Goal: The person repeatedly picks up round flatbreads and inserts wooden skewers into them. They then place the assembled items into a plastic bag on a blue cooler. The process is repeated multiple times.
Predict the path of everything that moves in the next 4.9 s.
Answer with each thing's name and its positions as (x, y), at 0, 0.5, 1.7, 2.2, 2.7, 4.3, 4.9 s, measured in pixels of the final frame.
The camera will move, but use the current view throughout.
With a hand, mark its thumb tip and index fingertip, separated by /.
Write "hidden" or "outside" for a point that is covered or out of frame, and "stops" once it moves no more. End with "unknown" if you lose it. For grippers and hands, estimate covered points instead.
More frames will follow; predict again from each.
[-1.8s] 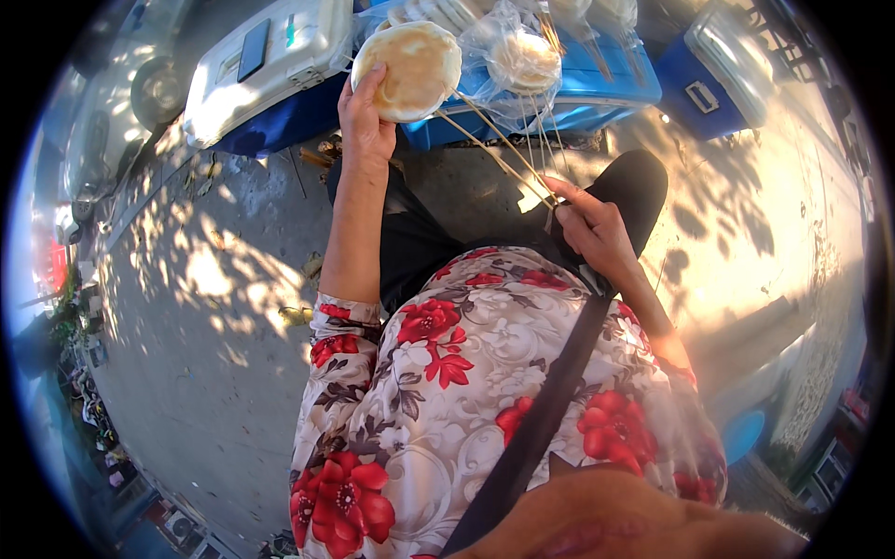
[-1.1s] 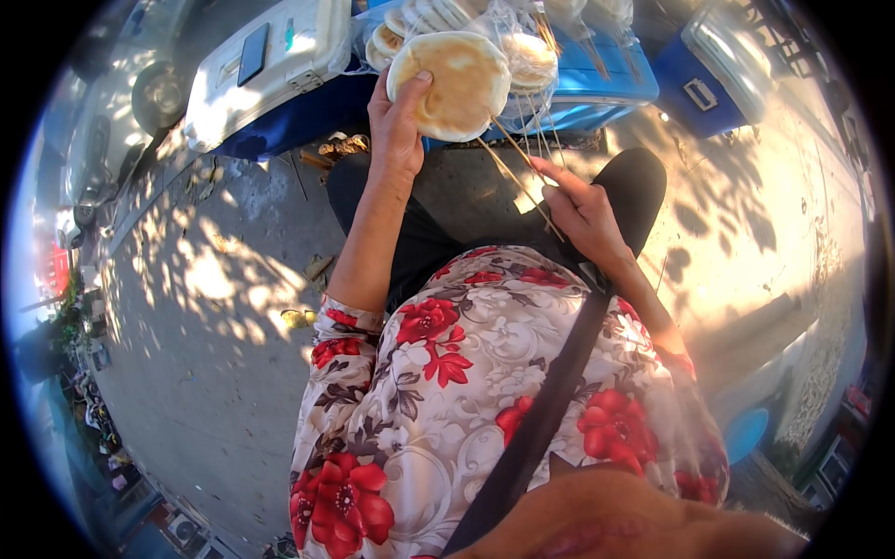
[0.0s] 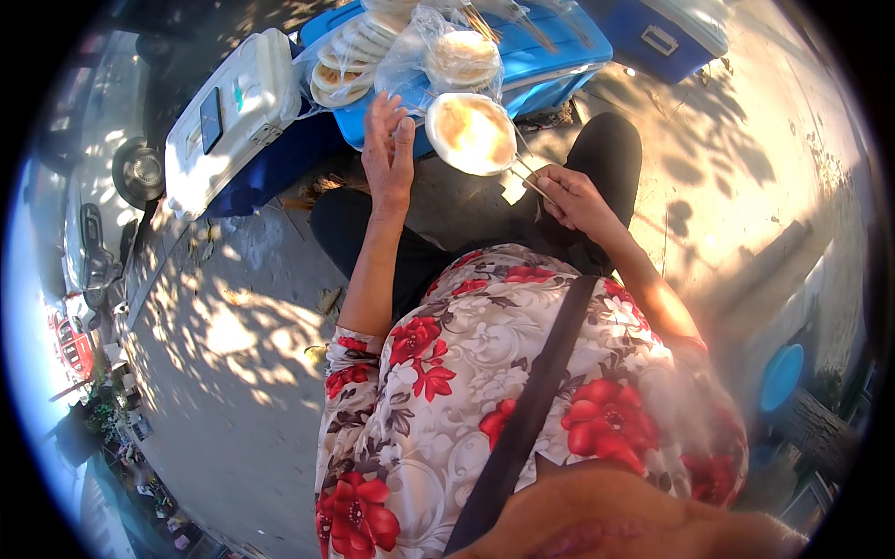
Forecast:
round golden flatbread: (470, 133) (504, 132) (472, 50) stops
pair of wooden skewers: (526, 173) (544, 169) hidden hidden hidden hidden hidden
left hand: (414, 120)/(391, 95) (384, 79)/(401, 57) (353, 146)/(347, 133) (296, 222)/(286, 219) (341, 215)/(325, 208) (373, 221)/(356, 212) (372, 218)/(353, 208)
right hand: (541, 179)/(530, 187) (559, 174)/(549, 180) (545, 131)/(538, 118) (408, 174)/(408, 181) (380, 184)/(379, 179) (365, 222)/(360, 215) (358, 221)/(356, 214)

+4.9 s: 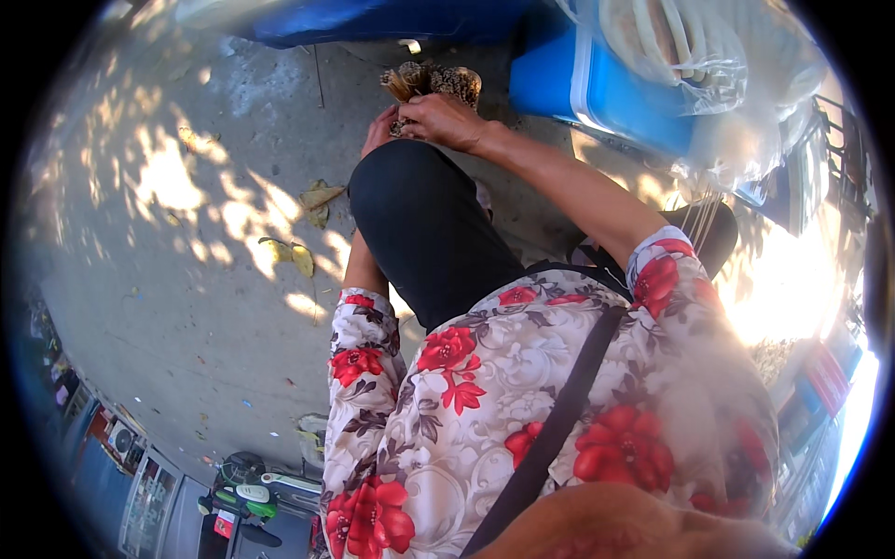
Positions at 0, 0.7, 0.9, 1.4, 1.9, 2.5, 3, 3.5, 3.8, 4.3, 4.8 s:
bunch of wooden skewers: (408, 87) (497, 49) (542, 30) (519, 119) (631, 173) (662, 177) (659, 165) (652, 164) (649, 156) (648, 144) (641, 132)
round golden flatbread: hidden hidden hidden outside outside outside outside (605, 26) (629, 62) (650, 118) (655, 136)
left hand: (414, 131)/(397, 108) (378, 122)/(373, 107) (289, 108)/(285, 94) (445, 75)/(468, 91) (642, 184)/(641, 177) outside outside outside (585, 21)/outside (617, 78)/(603, 42) (627, 98)/(618, 64)
right hand: (405, 133)/(405, 122) (563, 31)/(556, 20) (650, 48)/(642, 35) (633, 166)/(611, 146) (625, 218)/(613, 219) (646, 217)/(638, 191) (635, 215)/(630, 190) (631, 221)/(627, 192) (626, 212)/(624, 184) (629, 195)/(623, 163) (621, 168)/(613, 163)

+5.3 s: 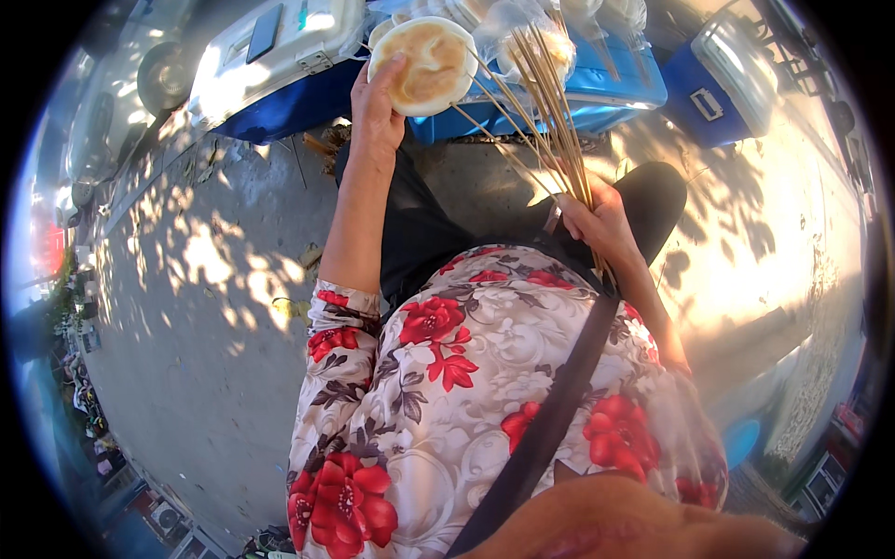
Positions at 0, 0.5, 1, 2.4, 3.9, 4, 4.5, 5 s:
bunch of wooden skewers: (568, 147) (569, 144) (558, 138) (648, 180) (620, 172) (583, 168) (555, 138) (544, 144)
round golden flatbread: (422, 66) (428, 68) (465, 80) (611, 121) (546, 54) stops
round pale flatbread: (387, 35) (387, 35) (387, 35) (387, 35) (395, 46) (393, 45) (365, 45) (407, 41)
left hand: (400, 57)/(396, 48) (406, 59)/(400, 48) (448, 70)/(439, 53) (473, 88)/(470, 92) (381, 49)/(367, 52) (377, 40)/(367, 46) (338, 58)/(345, 49) (384, 46)/(386, 34)
right hand: (560, 199)/(546, 167) (565, 200)/(553, 169) (552, 180)/(543, 153) (624, 217)/(610, 210) (612, 172)/(594, 164) (572, 189)/(554, 180) (546, 189)/(533, 163) (540, 205)/(533, 185)

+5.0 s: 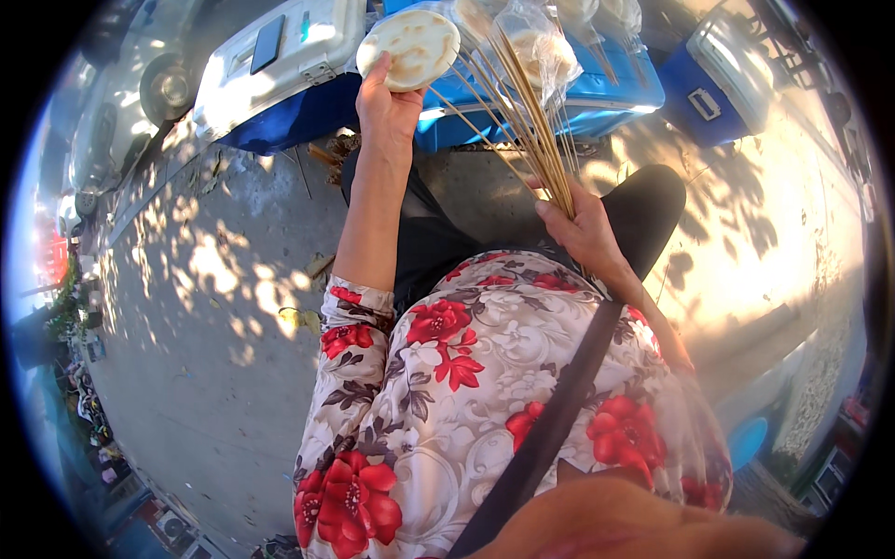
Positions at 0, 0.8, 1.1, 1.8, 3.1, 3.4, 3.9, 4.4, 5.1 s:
bunch of wooden skewers: (543, 147) (539, 143) (543, 147) (531, 123) (572, 142) (563, 136) (568, 151) (641, 192) (571, 114)
round pale flatbread: (408, 50) (447, 64) (459, 78) (486, 93) (478, 83) (491, 97) (485, 115) (604, 141) (538, 55)
left hand: (386, 55)/(387, 43) (429, 67)/(423, 55) (419, 63)/(429, 55) (445, 72)/(451, 62) (462, 74)/(450, 54) (482, 85)/(468, 63) (470, 106)/(459, 89) (471, 84)/(461, 88) (525, 70)/(531, 69)
right hand: (540, 206)/(533, 187) (536, 193)/(527, 170) (546, 197)/(533, 174) (533, 171)/(519, 149) (562, 193)/(550, 168) (550, 177)/(538, 154) (581, 196)/(572, 187) (627, 238)/(616, 231) (560, 135)/(544, 132)

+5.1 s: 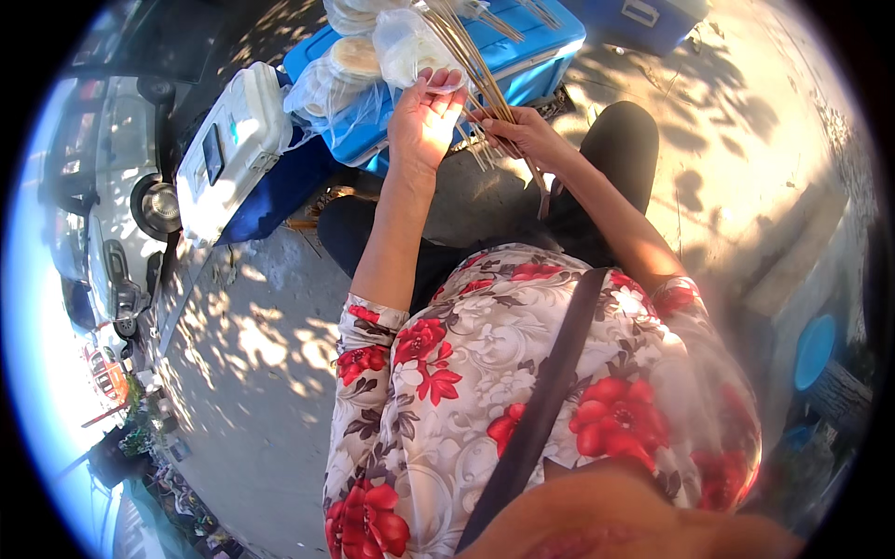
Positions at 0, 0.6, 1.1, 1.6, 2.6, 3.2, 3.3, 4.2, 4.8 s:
bunch of wooden skewers: (489, 95) (474, 69) (447, 114) (457, 98) (407, 171) (365, 156) (358, 145) (354, 57) (328, 105)
clear plastic bag of skewered flatbreads: (420, 56) (426, 68) (433, 66) (429, 74) (442, 75) (445, 76) (458, 72) (437, 84) (431, 66)
left hand: (422, 80)/(430, 74) (451, 126)/(453, 125) (425, 137)/(431, 130) (441, 123)/(453, 117) (456, 116)/(473, 118) (439, 134)/(453, 136) (437, 131)/(452, 134) (429, 142)/(410, 141) (443, 159)/(420, 147)
right hand: (487, 121)/(474, 124) (480, 112)/(491, 98) (480, 130)/(492, 123) (480, 136)/(498, 120) (462, 172)/(470, 159) (410, 162)/(410, 150) (408, 148)/(410, 140) (357, 83)/(359, 84) (365, 129)/(375, 128)

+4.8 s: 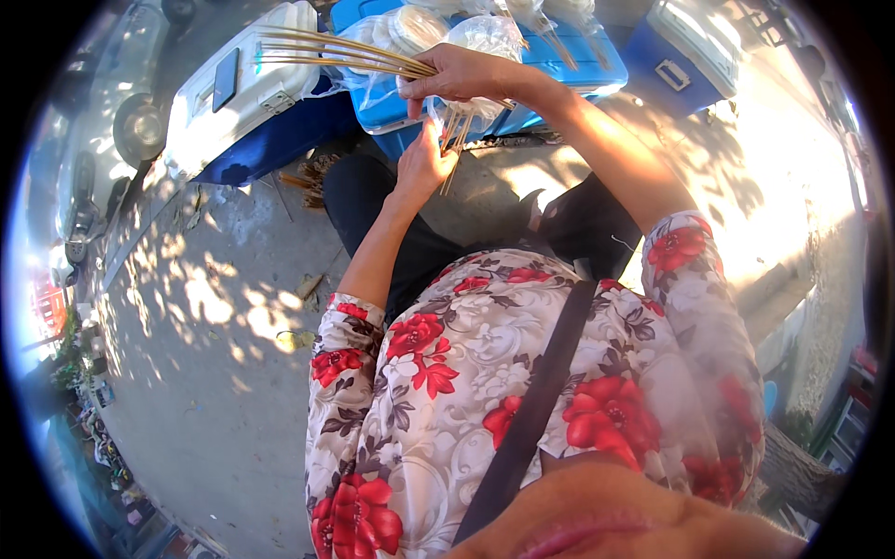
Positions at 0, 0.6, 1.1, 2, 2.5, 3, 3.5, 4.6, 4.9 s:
bunch of wooden skewers: (375, 59) (365, 140) (380, 54) (530, 49) (490, 47) (461, 56) (485, 53) (535, 84) (507, 95)
clear plastic bag of skewered flatbreads: (482, 59) (472, 61) (532, 148) (477, 50) (488, 50) (491, 57) (490, 57) (506, 79) (499, 82)
left hand: (457, 150)/(438, 131) (460, 141)/(449, 127) (421, 170)/(427, 156) (462, 102)/(469, 113) (458, 85)/(465, 77) (468, 92)/(477, 80) (492, 94)/(494, 86) (491, 133)/(490, 135) (485, 141)/(491, 156)
right hand: (404, 94)/(411, 97) (417, 147)/(423, 146) (422, 82)/(439, 85) (492, 77)/(494, 79) (472, 89)/(493, 84) (481, 94)/(491, 92) (507, 89)/(515, 91) (512, 118)/(509, 126) (489, 145)/(486, 149)

